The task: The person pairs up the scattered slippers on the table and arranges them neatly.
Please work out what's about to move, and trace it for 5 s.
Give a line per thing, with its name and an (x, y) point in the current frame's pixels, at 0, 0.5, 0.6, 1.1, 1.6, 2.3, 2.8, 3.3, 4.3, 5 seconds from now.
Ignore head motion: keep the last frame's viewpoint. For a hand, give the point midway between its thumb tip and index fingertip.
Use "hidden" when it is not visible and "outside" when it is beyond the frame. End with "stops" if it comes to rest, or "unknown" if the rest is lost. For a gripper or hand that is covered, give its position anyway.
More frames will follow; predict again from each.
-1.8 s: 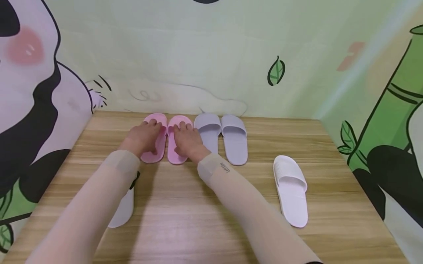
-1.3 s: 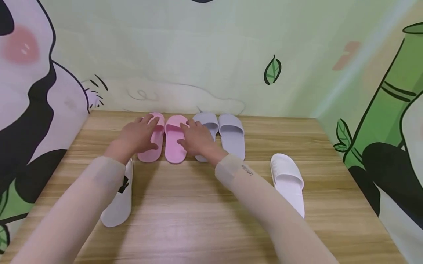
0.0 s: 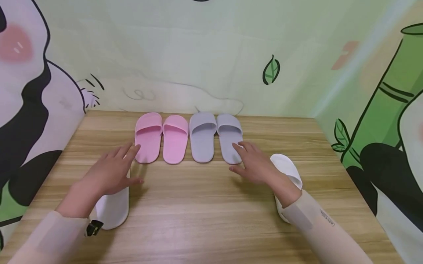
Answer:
white slipper: (115, 192) (115, 192) (115, 192) (115, 192) (115, 191) (115, 194) (116, 196) (119, 199) (129, 202) (138, 205)
left hand: (145, 160) (134, 170) (132, 172) (132, 175) (132, 176) (134, 179) (136, 181) (138, 184) (147, 187) (156, 190)
right hand: (228, 153) (250, 162) (255, 163) (267, 174) (266, 176) stops

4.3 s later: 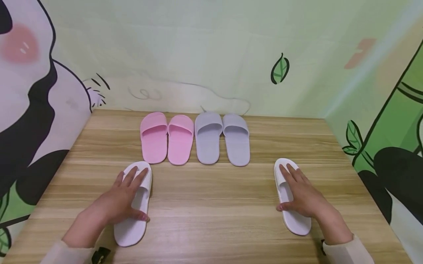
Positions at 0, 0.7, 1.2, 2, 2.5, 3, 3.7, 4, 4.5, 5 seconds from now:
white slipper: (133, 203) (143, 207) (153, 208) (171, 209) (182, 209) (192, 209) (205, 208) (210, 208) (220, 207) (231, 206)
left hand: (152, 188) (160, 191) (169, 193) (184, 194) (196, 196) (205, 195) (216, 195) (221, 195) (230, 195) (239, 194)

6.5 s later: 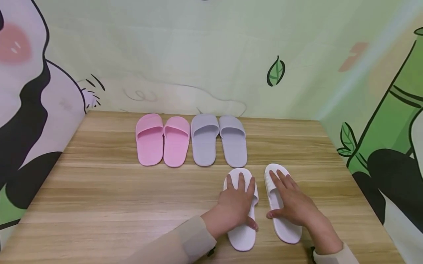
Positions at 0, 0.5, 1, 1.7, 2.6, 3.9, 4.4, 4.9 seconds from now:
white slipper: (241, 209) (245, 208) (250, 206) (256, 204) (264, 199) (268, 196) stops
white slipper: (283, 202) (283, 203) (285, 204) (289, 205) (295, 200) (297, 196) stops

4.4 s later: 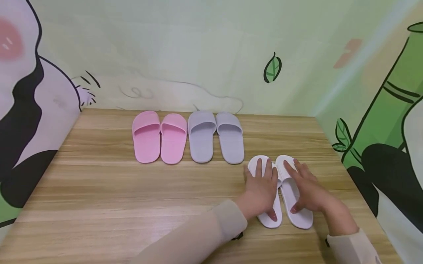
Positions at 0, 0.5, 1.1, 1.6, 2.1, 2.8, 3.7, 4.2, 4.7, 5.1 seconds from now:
white slipper: (265, 191) (264, 190) (265, 190) (264, 190) (264, 188) (264, 179) (261, 165) (261, 159) (259, 155) (258, 151)
white slipper: (294, 191) (294, 191) (294, 191) (294, 191) (294, 188) (292, 180) (289, 168) (287, 161) (286, 157) (284, 153)
left hand: (268, 188) (269, 190) (271, 193) (271, 197) (271, 193) (269, 185) (266, 170) (265, 164) (264, 159) (262, 155)
right hand: (278, 182) (280, 185) (280, 188) (279, 190) (279, 186) (277, 177) (274, 165) (272, 159) (271, 155) (270, 151)

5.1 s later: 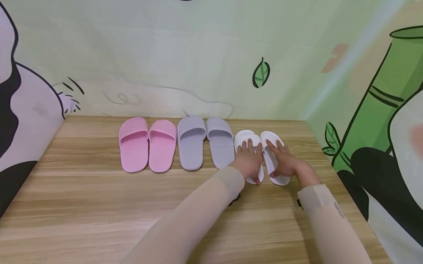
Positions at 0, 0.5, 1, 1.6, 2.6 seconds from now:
white slipper: (249, 156) (248, 153) (248, 150) (247, 147) (246, 145)
white slipper: (275, 158) (274, 154) (273, 152) (272, 148) (271, 146)
left hand: (254, 160) (253, 157) (253, 154) (252, 152) (251, 149)
right hand: (262, 156) (261, 153) (259, 150) (259, 147) (257, 144)

